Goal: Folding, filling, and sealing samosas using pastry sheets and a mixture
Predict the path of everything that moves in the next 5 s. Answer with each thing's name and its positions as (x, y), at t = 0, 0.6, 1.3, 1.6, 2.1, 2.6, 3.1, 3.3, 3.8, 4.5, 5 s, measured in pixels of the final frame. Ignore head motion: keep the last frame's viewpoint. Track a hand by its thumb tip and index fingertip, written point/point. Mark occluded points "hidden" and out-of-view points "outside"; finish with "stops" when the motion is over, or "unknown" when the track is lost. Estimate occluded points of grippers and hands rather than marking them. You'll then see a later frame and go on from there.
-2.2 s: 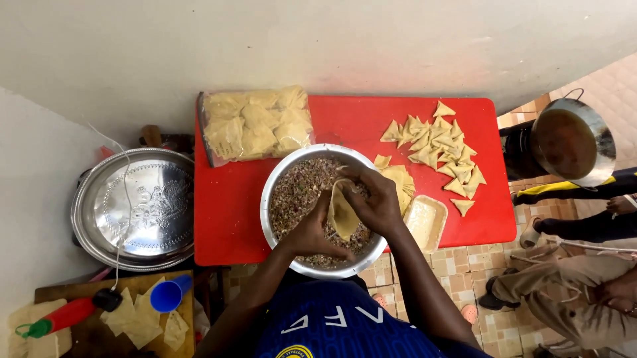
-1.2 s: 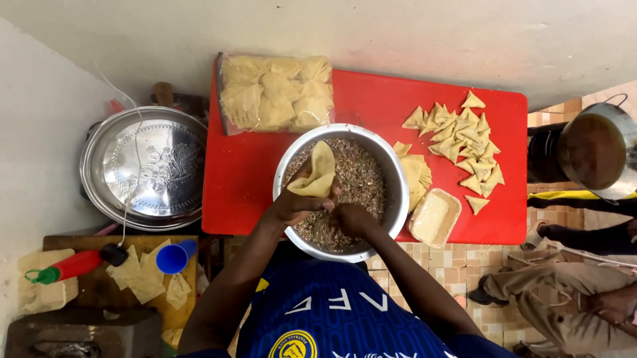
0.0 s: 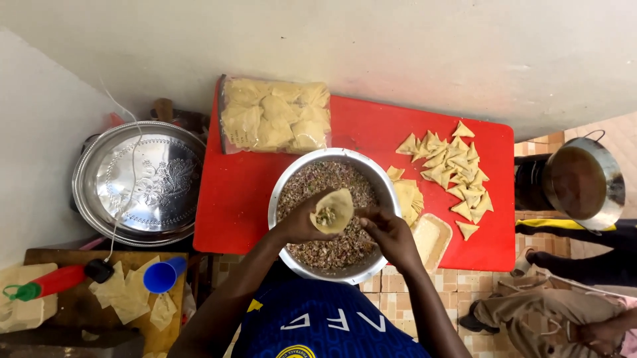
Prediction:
samosa pastry wrapper: (332, 211) (339, 202) (346, 211) (361, 222) (383, 215) (389, 207) (404, 228) (400, 223) (421, 211) hidden hidden
metal spoon: (353, 213) (341, 239) stops
left hand: (333, 238)/(341, 197) (336, 229)/(331, 209) (358, 230)/(365, 214) (374, 215)/(381, 214) (388, 213)/(386, 207) (395, 213)/(395, 204) (408, 238)/(416, 213) (404, 229)/(406, 209) (426, 220)/(428, 194) (473, 174)/(472, 160) (402, 167)/(400, 162)
right hand: (359, 222)/(357, 214) (363, 238)/(354, 209) (354, 222)/(356, 204) (369, 229)/(372, 213) (425, 250)/(434, 238) (399, 254)/(405, 250) (435, 245)/(452, 232) (393, 241)/(411, 219) (416, 224)/(438, 214) (421, 218)/(426, 207) (402, 202)/(402, 196)

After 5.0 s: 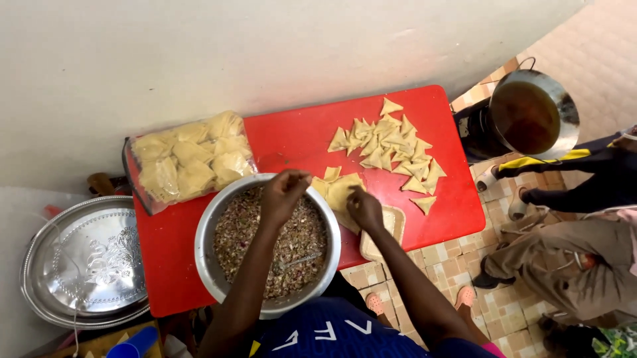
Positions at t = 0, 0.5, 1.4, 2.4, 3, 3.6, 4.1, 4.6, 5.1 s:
samosa pastry wrapper: hidden (340, 193) (289, 219) (244, 237) (249, 241) (245, 251) (245, 247) (237, 236) (227, 234)
left hand: (309, 181)/(309, 175) (314, 232)/(315, 227) (279, 234)/(268, 211) (258, 265)/(240, 217) (269, 239)/(262, 225) (270, 258)/(259, 225) (266, 271)/(255, 226) (241, 271)/(228, 211) (232, 267)/(219, 214)
right hand: (347, 203)/(346, 197) (350, 196)/(347, 184) (289, 234)/(287, 212) (263, 206)/(258, 204) (237, 237)/(232, 226) (259, 234)/(233, 217) (244, 226)/(229, 202) (295, 255)/(297, 253) (283, 254)/(278, 253)

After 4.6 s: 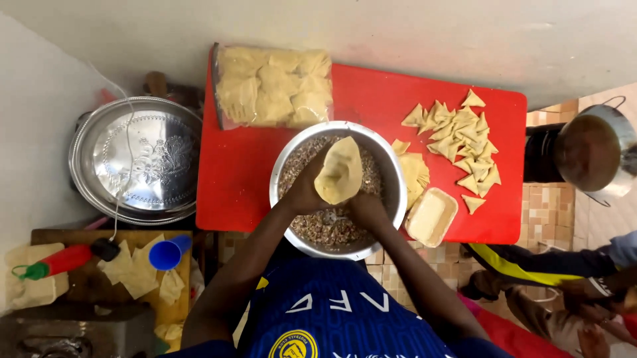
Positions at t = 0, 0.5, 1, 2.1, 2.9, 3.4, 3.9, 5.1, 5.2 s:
samosa pastry wrapper: (338, 172) (324, 168) (318, 167) (353, 202) (359, 181) (358, 186) (388, 188) (392, 190) (397, 199)
left hand: (335, 206)/(334, 145) (322, 200)/(320, 146) (313, 198)/(313, 151) (361, 223)/(366, 187) (361, 209)/(364, 196) (366, 202)/(371, 193) (390, 175)/(401, 161) (392, 194)/(399, 176) (396, 208)/(402, 185)
right hand: (351, 211)/(351, 209) (342, 206)/(335, 204) (366, 219)/(358, 215) (361, 180)/(370, 166) (372, 212)/(361, 178) (362, 194)/(364, 182) (386, 198)/(394, 182) (442, 209)/(458, 218) (455, 214)/(469, 214)

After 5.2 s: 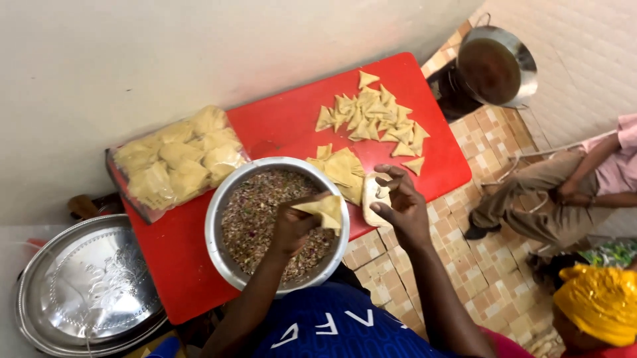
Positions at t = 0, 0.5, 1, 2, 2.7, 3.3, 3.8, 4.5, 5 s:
samosa pastry wrapper: (323, 211) (296, 196) (352, 196) hidden hidden hidden hidden hidden hidden
samosa pastry wrapper: hidden hidden hidden (342, 165) (317, 180) (296, 202) (280, 223) (229, 227) (236, 225)
left hand: (327, 220)/(323, 196) (295, 194)/(296, 183) (349, 202)/(349, 193) (352, 141)/(346, 125) (314, 194)/(314, 178) (286, 221)/(275, 205) (281, 247)/(266, 220) (250, 261)/(234, 239) (240, 251)/(207, 213)
right hand: (369, 204)/(382, 197) (297, 218)/(305, 215) (353, 210)/(364, 187) (349, 188)/(340, 172) (325, 183)/(324, 175) (294, 213)/(293, 197) (271, 221)/(264, 209) (296, 230)/(295, 225) (301, 254)/(298, 252)

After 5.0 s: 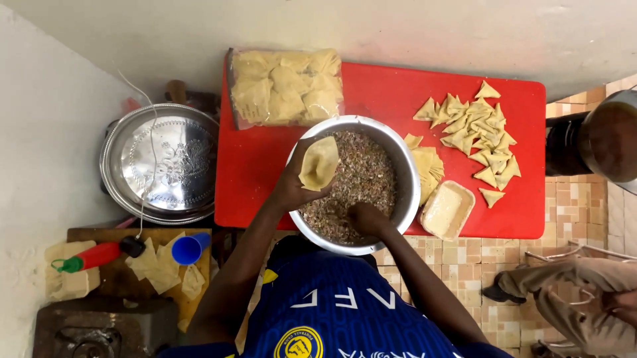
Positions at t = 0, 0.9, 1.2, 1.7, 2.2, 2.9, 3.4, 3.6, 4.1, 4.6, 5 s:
samosa pastry wrapper: (318, 164) (344, 174) (363, 187) (359, 169) (366, 175) (385, 186) (389, 182) (394, 176) (390, 193) (389, 165) (419, 181)
metal spoon: (341, 218) (380, 193) (366, 212) stops
left hand: (329, 184)/(318, 137) (353, 196)/(353, 158) (369, 208)/(371, 167) (375, 195)/(367, 175) (373, 192)/(378, 190) (400, 158)/(420, 154) (409, 182)/(407, 174) (421, 182)/(419, 170) (408, 200)/(412, 179) (396, 163)/(397, 160) (439, 193)/(437, 180)
right hand: (352, 220)/(348, 217) (380, 204)/(386, 195) (374, 174)/(389, 160) (379, 202)/(377, 177) (373, 204)/(356, 170) (405, 195)/(412, 177) (425, 235)/(437, 224) (422, 224)/(433, 213) (456, 206)/(474, 210) (406, 186)/(414, 187) (438, 193)/(457, 180)

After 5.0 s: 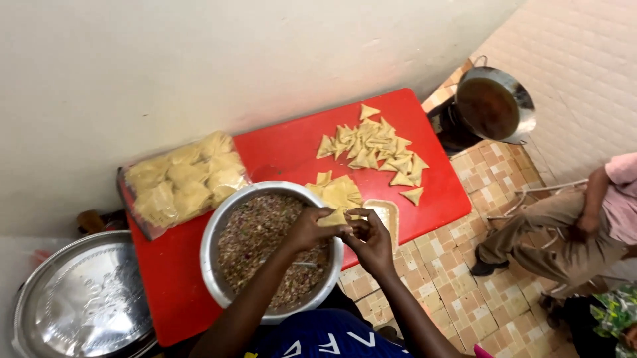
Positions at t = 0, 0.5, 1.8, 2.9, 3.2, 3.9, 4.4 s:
samosa pastry wrapper: hidden hidden (319, 163) (254, 253) (245, 262) (220, 261) (250, 256)
metal spoon: (305, 265) (305, 265) (305, 265) (305, 265) (305, 265) (277, 281) (263, 254)
left hand: (342, 230)/(338, 218) (380, 147)/(373, 138) (307, 212)/(300, 193) (265, 261)/(255, 222) (264, 284)/(242, 234) (230, 281)/(210, 242) (262, 275)/(249, 239)
right hand: (339, 232)/(350, 213) (384, 219)/(385, 210) (326, 189)/(320, 171) (246, 243)/(244, 230) (274, 245)/(275, 248) (290, 283)/(281, 278) (277, 259)/(275, 255)

